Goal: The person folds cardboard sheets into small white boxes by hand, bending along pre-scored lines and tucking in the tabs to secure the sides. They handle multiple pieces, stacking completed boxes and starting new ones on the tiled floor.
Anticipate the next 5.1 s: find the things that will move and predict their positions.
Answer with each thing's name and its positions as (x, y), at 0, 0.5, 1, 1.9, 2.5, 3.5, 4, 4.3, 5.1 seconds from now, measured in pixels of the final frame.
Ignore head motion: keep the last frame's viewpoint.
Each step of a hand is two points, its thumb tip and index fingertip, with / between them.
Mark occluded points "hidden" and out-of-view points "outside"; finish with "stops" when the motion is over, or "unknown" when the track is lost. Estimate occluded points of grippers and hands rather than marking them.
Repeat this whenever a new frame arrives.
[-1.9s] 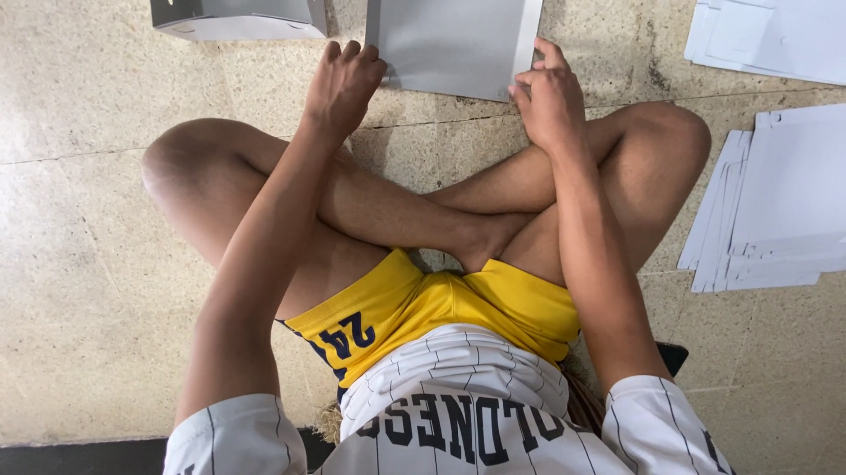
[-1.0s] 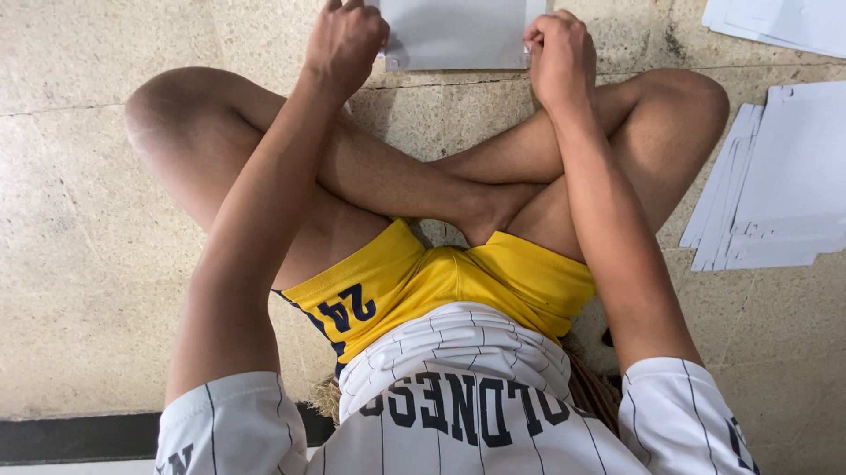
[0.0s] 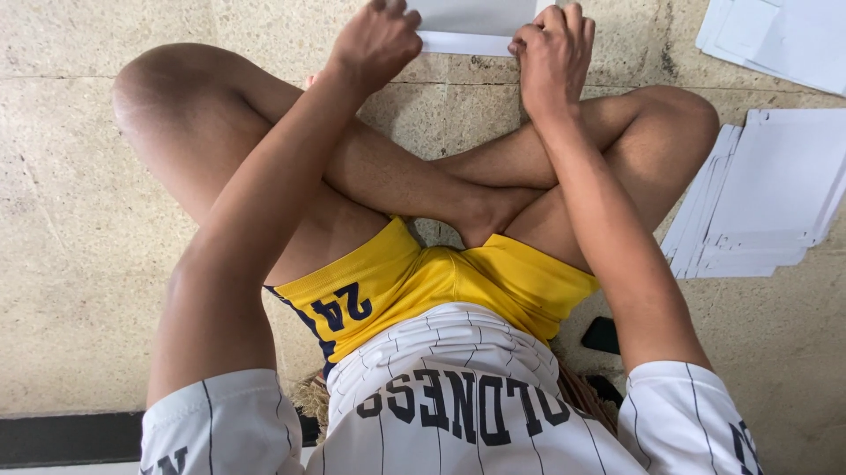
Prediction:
shallow white cardboard box lid: (473, 21) (470, 17) (471, 23) (471, 19) (478, 19) (473, 12) outside outside (490, 17)
left hand: (391, 53)/(399, 47) (408, 75)/(433, 35) (424, 106)/(437, 60) (429, 70)/(433, 12) (420, 67)/(434, 13) (433, 91)/(453, 41) (417, 99)/(434, 26) (376, 54)/(404, 10) (373, 53)/(405, 34)
right hand: (509, 42)/(519, 35) (509, 63)/(474, 30) (493, 79)/(472, 34) (500, 69)/(473, 25) (463, 66)/(486, 16) (490, 88)/(481, 59) (481, 110)/(531, 3) (532, 90)/(544, 17) (567, 94)/(554, 5)

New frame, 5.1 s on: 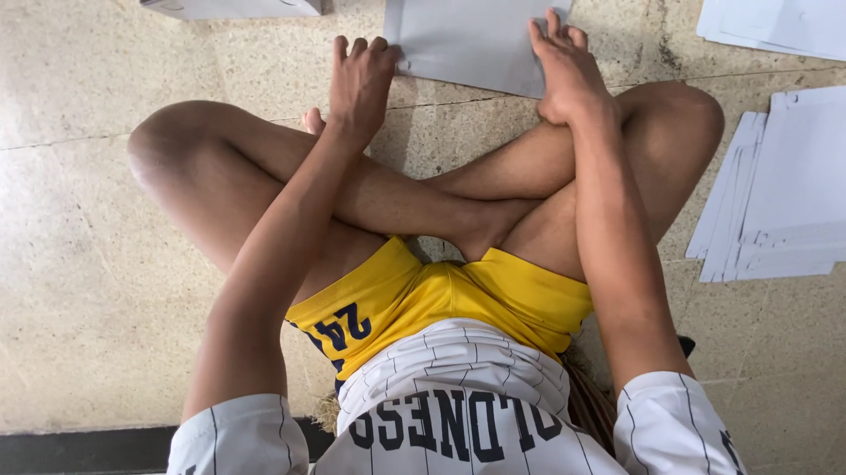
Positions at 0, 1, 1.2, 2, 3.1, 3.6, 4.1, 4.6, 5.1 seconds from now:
shallow white cardboard box lid: (473, 37) (473, 39) (475, 43) (475, 39) (466, 46) (473, 41) (463, 57) (456, 60) (455, 59)
left hand: (367, 83)/(395, 62) (383, 73)/(396, 73) (425, 100)/(412, 51) (401, 75)/(408, 73) (397, 90)/(436, 50) (370, 82)/(384, 39) (365, 80)/(382, 63) (348, 70)/(371, 73) (367, 69)/(376, 78)
right hand: (559, 102)/(535, 17) (546, 68)/(537, 55) (521, 105)/(537, 42) (525, 60)/(515, 57) (504, 66)/(525, 56) (556, 74)/(581, 23) (546, 64)/(537, 43) (528, 51)/(536, 38) (517, 54)/(525, 59)

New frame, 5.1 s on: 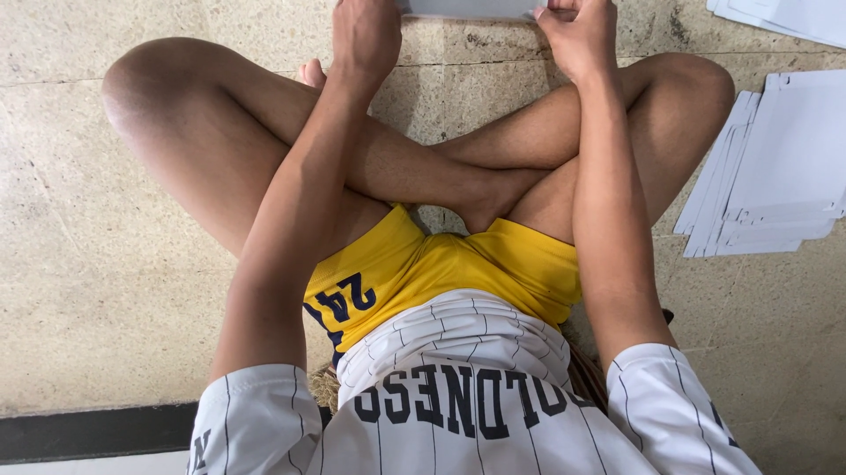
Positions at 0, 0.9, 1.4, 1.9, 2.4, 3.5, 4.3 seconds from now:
shallow white cardboard box lid: (469, 8) (468, 6) (470, 0) outside outside outside outside
right hand: (534, 6)/(544, 13) (523, 23)/(524, 7) (531, 1)/outside (516, 100)/(515, 75) (497, 55)/(511, 37) (494, 51)/(486, 59) (506, 57)/(497, 64)

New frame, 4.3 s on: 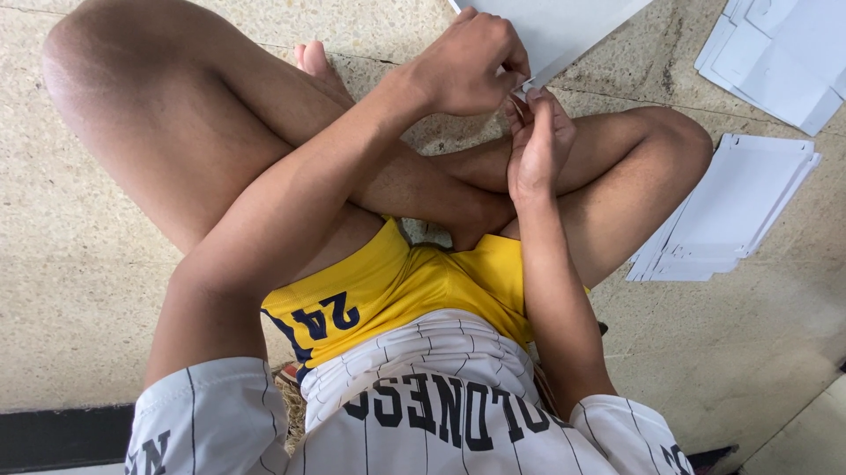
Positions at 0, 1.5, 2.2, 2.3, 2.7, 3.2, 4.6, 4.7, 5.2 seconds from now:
shallow white cardboard box lid: (547, 22) (536, 20) (537, 16) (537, 16) (533, 12) (541, 15) (535, 7) (537, 5) outside
left hand: (508, 78)/(513, 91) (510, 72)/(523, 77) (504, 72)/(531, 81) (501, 71)/(531, 82) (503, 76)/(528, 68) (502, 85)/(505, 98) (439, 19)/(434, 26) (437, 19)/(429, 28) (545, 78)/(544, 78)
right hand: (536, 96)/(527, 101) (522, 95)/(528, 87) (517, 98)/(538, 71) (515, 99)/(536, 67) (520, 100)/(548, 69) (520, 99)/(545, 74) (568, 78)/(608, 54) (569, 78)/(603, 53) (544, 84)/(576, 55)

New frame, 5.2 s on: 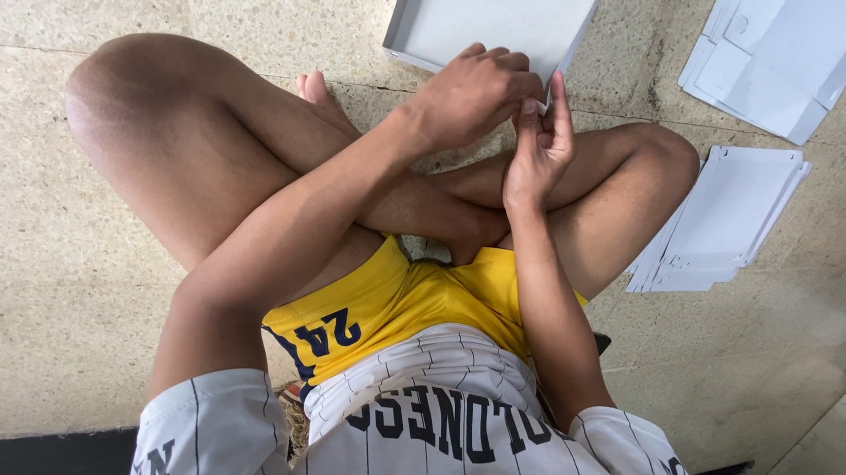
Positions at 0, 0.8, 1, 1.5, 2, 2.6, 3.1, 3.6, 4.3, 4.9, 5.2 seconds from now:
shallow white cardboard box lid: (492, 26) (486, 44) (474, 73) (466, 104) (460, 75) (461, 88) (468, 82) (457, 73) (452, 78) (458, 78) (453, 70)
left hand: (530, 100)/(530, 100) (544, 148)/(560, 137) (552, 159)/(569, 139) (547, 162)/(542, 146) (551, 151)/(553, 149) (555, 158)/(561, 148) (555, 158)/(560, 152) (551, 140)/(553, 141) (551, 147)/(554, 143) (553, 143)/(557, 139) (549, 139)/(550, 140)
right hand: (530, 105)/(559, 78) (544, 129)/(577, 110) (551, 139)/(577, 114) (545, 153)/(578, 124) (534, 153)/(562, 132) (546, 150)/(554, 138) (566, 157)/(561, 143) (548, 149)/(549, 142) (544, 148)/(547, 146) (540, 153)/(546, 147) (531, 146)/(546, 136)

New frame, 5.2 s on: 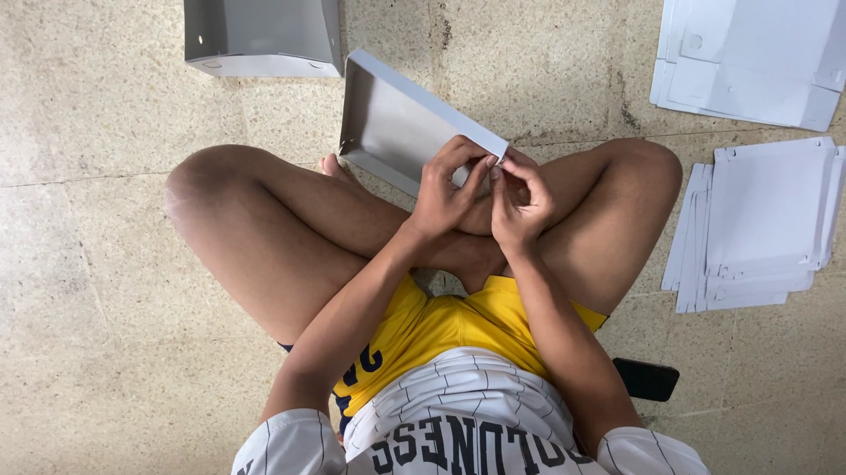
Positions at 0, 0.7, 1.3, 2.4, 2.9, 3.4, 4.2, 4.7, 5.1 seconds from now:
shallow white cardboard box lid: (412, 124) (422, 114) (431, 108) (439, 86) (434, 59) (439, 67) (437, 78) (438, 84) (432, 91)
left hand: (494, 157)/(497, 158) (491, 161)/(494, 152) (500, 169)/(503, 161) (473, 169)/(476, 137) (365, 147)/(350, 88) (367, 131)/(372, 123) (380, 147)/(374, 92) (413, 127)/(375, 104) (400, 121)/(380, 84)
right hand: (494, 169)/(503, 158) (498, 170)/(511, 143) (507, 170)/(517, 145) (493, 180)/(524, 123) (459, 164)/(464, 143) (488, 132)/(489, 132) (465, 149)/(496, 98) (476, 122)/(498, 101) (473, 127)/(488, 94)

